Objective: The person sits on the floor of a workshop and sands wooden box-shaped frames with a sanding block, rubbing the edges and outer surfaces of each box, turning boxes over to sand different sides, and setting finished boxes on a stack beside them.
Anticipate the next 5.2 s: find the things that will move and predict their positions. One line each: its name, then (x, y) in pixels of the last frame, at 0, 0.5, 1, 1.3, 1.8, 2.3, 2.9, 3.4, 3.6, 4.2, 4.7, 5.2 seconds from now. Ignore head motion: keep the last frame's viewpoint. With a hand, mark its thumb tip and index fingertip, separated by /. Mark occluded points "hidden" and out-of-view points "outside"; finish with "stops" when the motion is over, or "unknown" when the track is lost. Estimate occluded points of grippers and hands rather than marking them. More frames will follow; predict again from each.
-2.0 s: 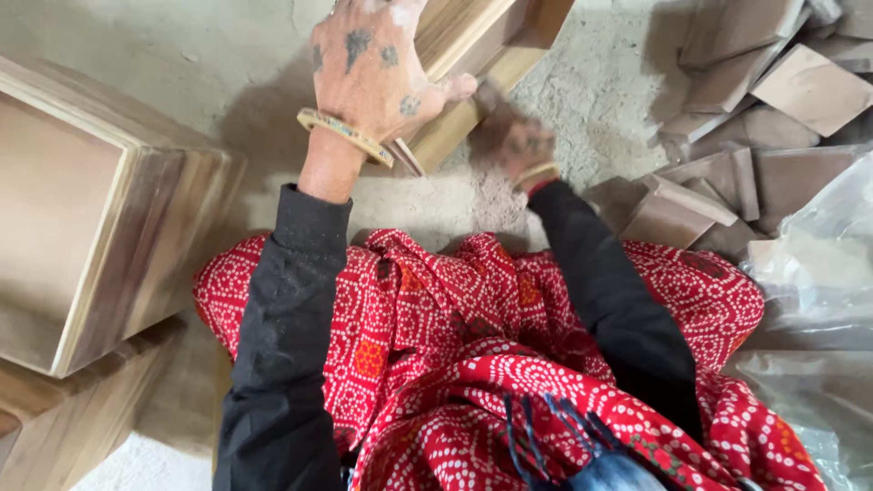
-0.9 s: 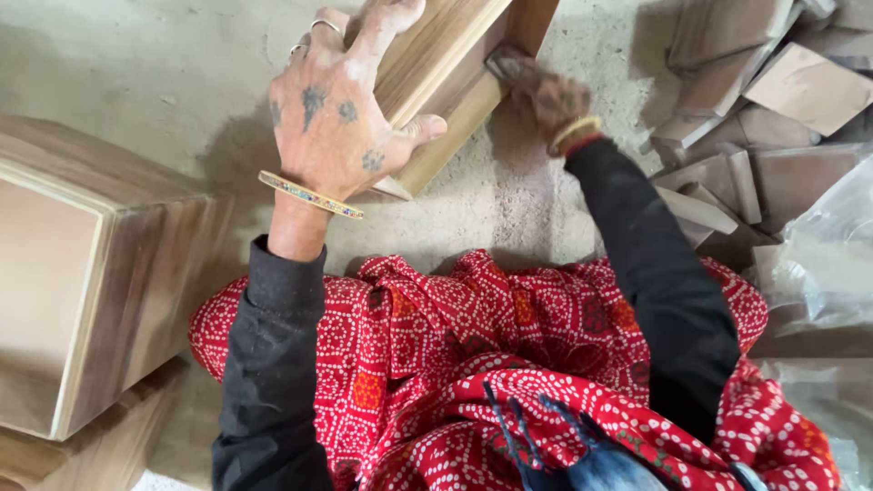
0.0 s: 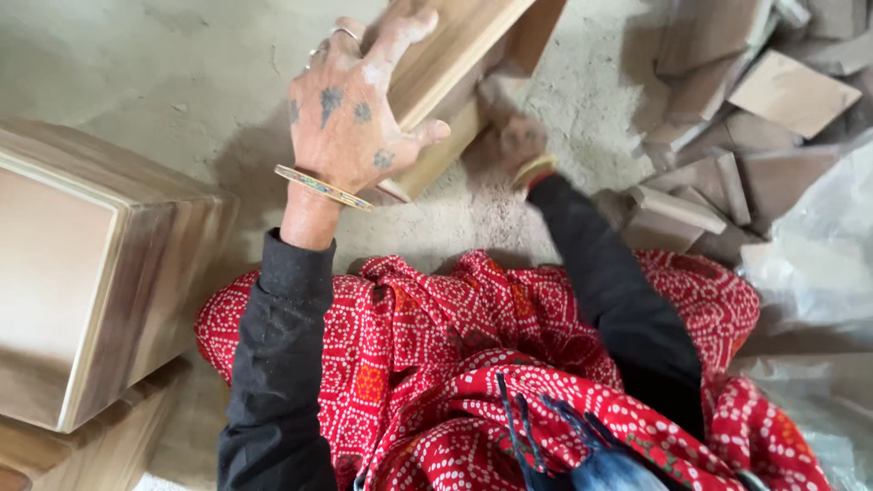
wooden box frame: (450, 75) (457, 98) (450, 97) (446, 95) (443, 98) (453, 91) (469, 81) (469, 66) (479, 67) (472, 67) (467, 63) (452, 75)
sanding block: (494, 98) (422, 190) (416, 175) (442, 151) (447, 149) (414, 176) (418, 190) (482, 121) (480, 124) (476, 131) (472, 138) (463, 142)
left hand: (436, 130)/(421, 14) (455, 133)/(426, 46) (433, 123)/(390, 50) (441, 120)/(390, 45) (442, 125)/(399, 53) unknown
right hand: (488, 123)/(493, 98) (451, 228)/(420, 189) (431, 214)/(416, 191) (445, 187)/(439, 156) (452, 176)/(447, 162) (433, 223)/(409, 186) (417, 205)/(422, 175) (477, 167)/(481, 148) (438, 209)/(447, 202) (453, 174)/(455, 163) (471, 196)/(459, 149) (479, 182)/(481, 141)

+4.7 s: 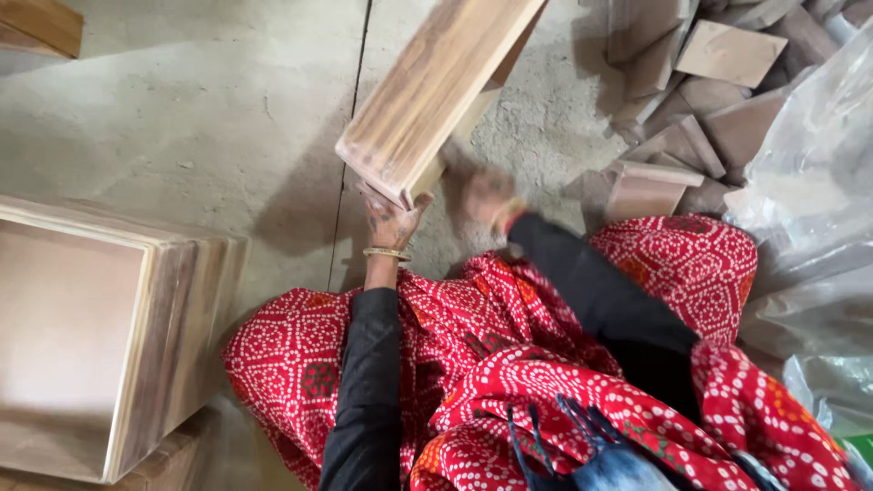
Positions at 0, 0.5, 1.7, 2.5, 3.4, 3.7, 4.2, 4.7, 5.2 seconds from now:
wooden box frame: (439, 89) (428, 103) (414, 95) (367, 111) (402, 84) (400, 90) (410, 77) stops
sanding block: (456, 155) (448, 164) (486, 107) (412, 188) (423, 161) (472, 100) (427, 161) (467, 119) (472, 107)
left hand: (442, 186)/(388, 152) (436, 191)/(383, 160) (432, 190)/(390, 175) (336, 136)/(247, 129) (397, 138)/(347, 21) stops
right hand: (465, 208)/(445, 168) (469, 197)/(464, 159) (490, 168)/(485, 149) (432, 211)/(416, 186) (434, 188)/(416, 164) (477, 124)/(459, 97) (435, 187)/(432, 173) (484, 125)/(470, 111) (474, 131)/(466, 114)

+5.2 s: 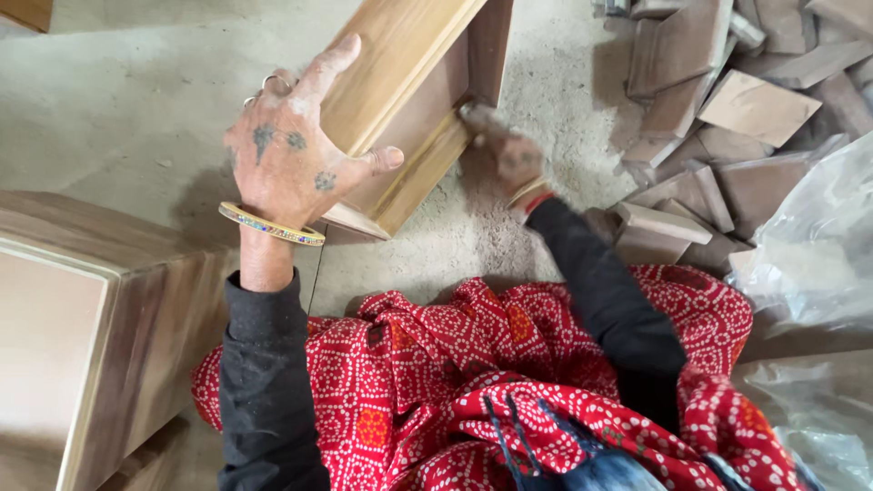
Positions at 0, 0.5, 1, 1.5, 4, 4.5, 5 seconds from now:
wooden box frame: (409, 102) (411, 100) (416, 107) (447, 42) hidden hidden (438, 64)
sanding block: (476, 117) (475, 109) (409, 185) hidden hidden hidden hidden
left hand: (392, 163)/(347, 36) (397, 166)/(355, 44) (404, 165)/(366, 50) (452, 132)/(407, 16) unknown
right hand: (476, 143)/(470, 124) (479, 126)/(463, 101) (421, 215)/(421, 200) (475, 112)/(467, 86) unknown

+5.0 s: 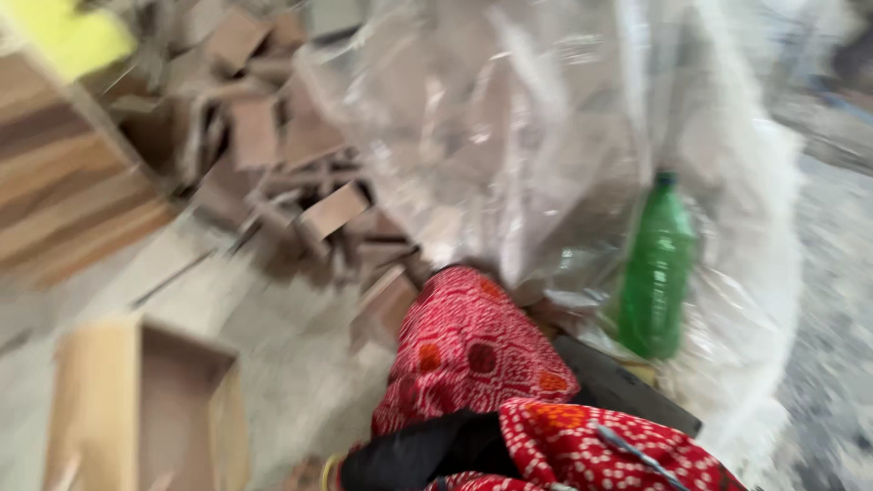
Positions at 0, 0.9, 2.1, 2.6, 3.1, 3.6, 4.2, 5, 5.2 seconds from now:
wooden box frame: (147, 409) (143, 444) hidden (135, 468) (126, 459) (130, 449) (112, 450) (145, 448) (143, 450)
sanding block: hidden outside (259, 374) (260, 365) (244, 368) (250, 405) (254, 410) (236, 379) (241, 393)
left hand: (195, 438)/(144, 398) outside/(49, 483) unknown
right hand: outside outside (291, 394)/(293, 384) (298, 369)/(282, 358) (260, 372)/(251, 363) (282, 394)/(273, 396) (291, 418)/(261, 416) (262, 387)/(242, 379) (268, 401)/(251, 387)

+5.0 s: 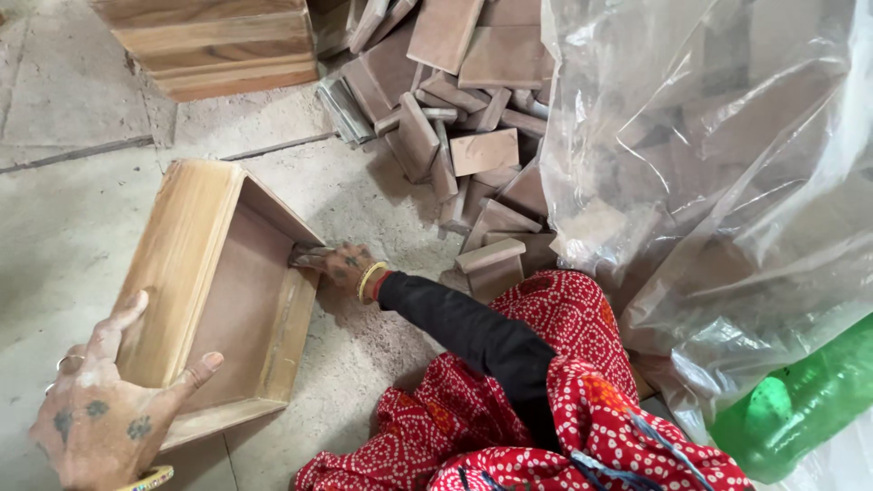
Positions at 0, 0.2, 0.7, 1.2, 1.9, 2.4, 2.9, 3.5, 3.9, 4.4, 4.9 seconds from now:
wooden box frame: (225, 293) (223, 294) (209, 294) (224, 288) (219, 287) (236, 308) (294, 264) (261, 287) (253, 287) stops
sanding block: (308, 256) (308, 271) (315, 260) (302, 333) (315, 271) (302, 367) (292, 374) (282, 389) (319, 295) (283, 371) (281, 375)
left hand: (218, 365)/(128, 307) (220, 360)/(129, 302) (225, 351)/(136, 298) (242, 352)/(156, 290) (248, 352)/(161, 292) (261, 345)/(175, 299) (227, 392)/(223, 383) (263, 364)/(192, 295) (250, 350)/(181, 285) stops
right hand: (327, 275)/(313, 258) (328, 290)/(318, 269) (332, 286)/(338, 272) (319, 340)/(319, 323) (344, 278)/(314, 268) (326, 375)/(304, 369) (318, 407)/(309, 399) (287, 416)/(282, 401) (317, 341)/(294, 314) (304, 383)/(268, 371) (298, 405)/(270, 390)

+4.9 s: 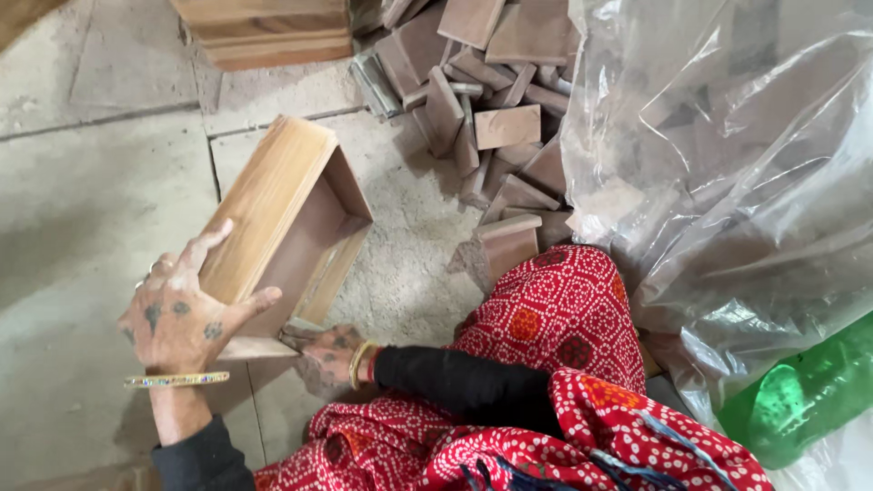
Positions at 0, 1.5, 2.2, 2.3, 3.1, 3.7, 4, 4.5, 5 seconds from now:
wooden box frame: (284, 235) (296, 232) (324, 232) (328, 230) (329, 231) (337, 229) (338, 226) (335, 226) (337, 217)
sanding block: (300, 336) (337, 292) (346, 326) (352, 332) hidden hidden hidden hidden hidden
left hand: (278, 299)/(219, 229) (301, 291)/(237, 217) (332, 334)/(254, 313) (336, 333)/(259, 314) (339, 326)/(277, 309) (342, 334)/(299, 316) (341, 336)/(293, 319) (345, 336)/(292, 323) (345, 334)/(307, 319)
right hand: (314, 365)/(290, 349) (344, 315)/(328, 298) (353, 353)/(337, 343) (356, 348)/(334, 338) (362, 341)/(343, 320) (379, 304)/(367, 277) (398, 266)/(383, 237) (402, 258)/(383, 233) (406, 256)/(390, 230)

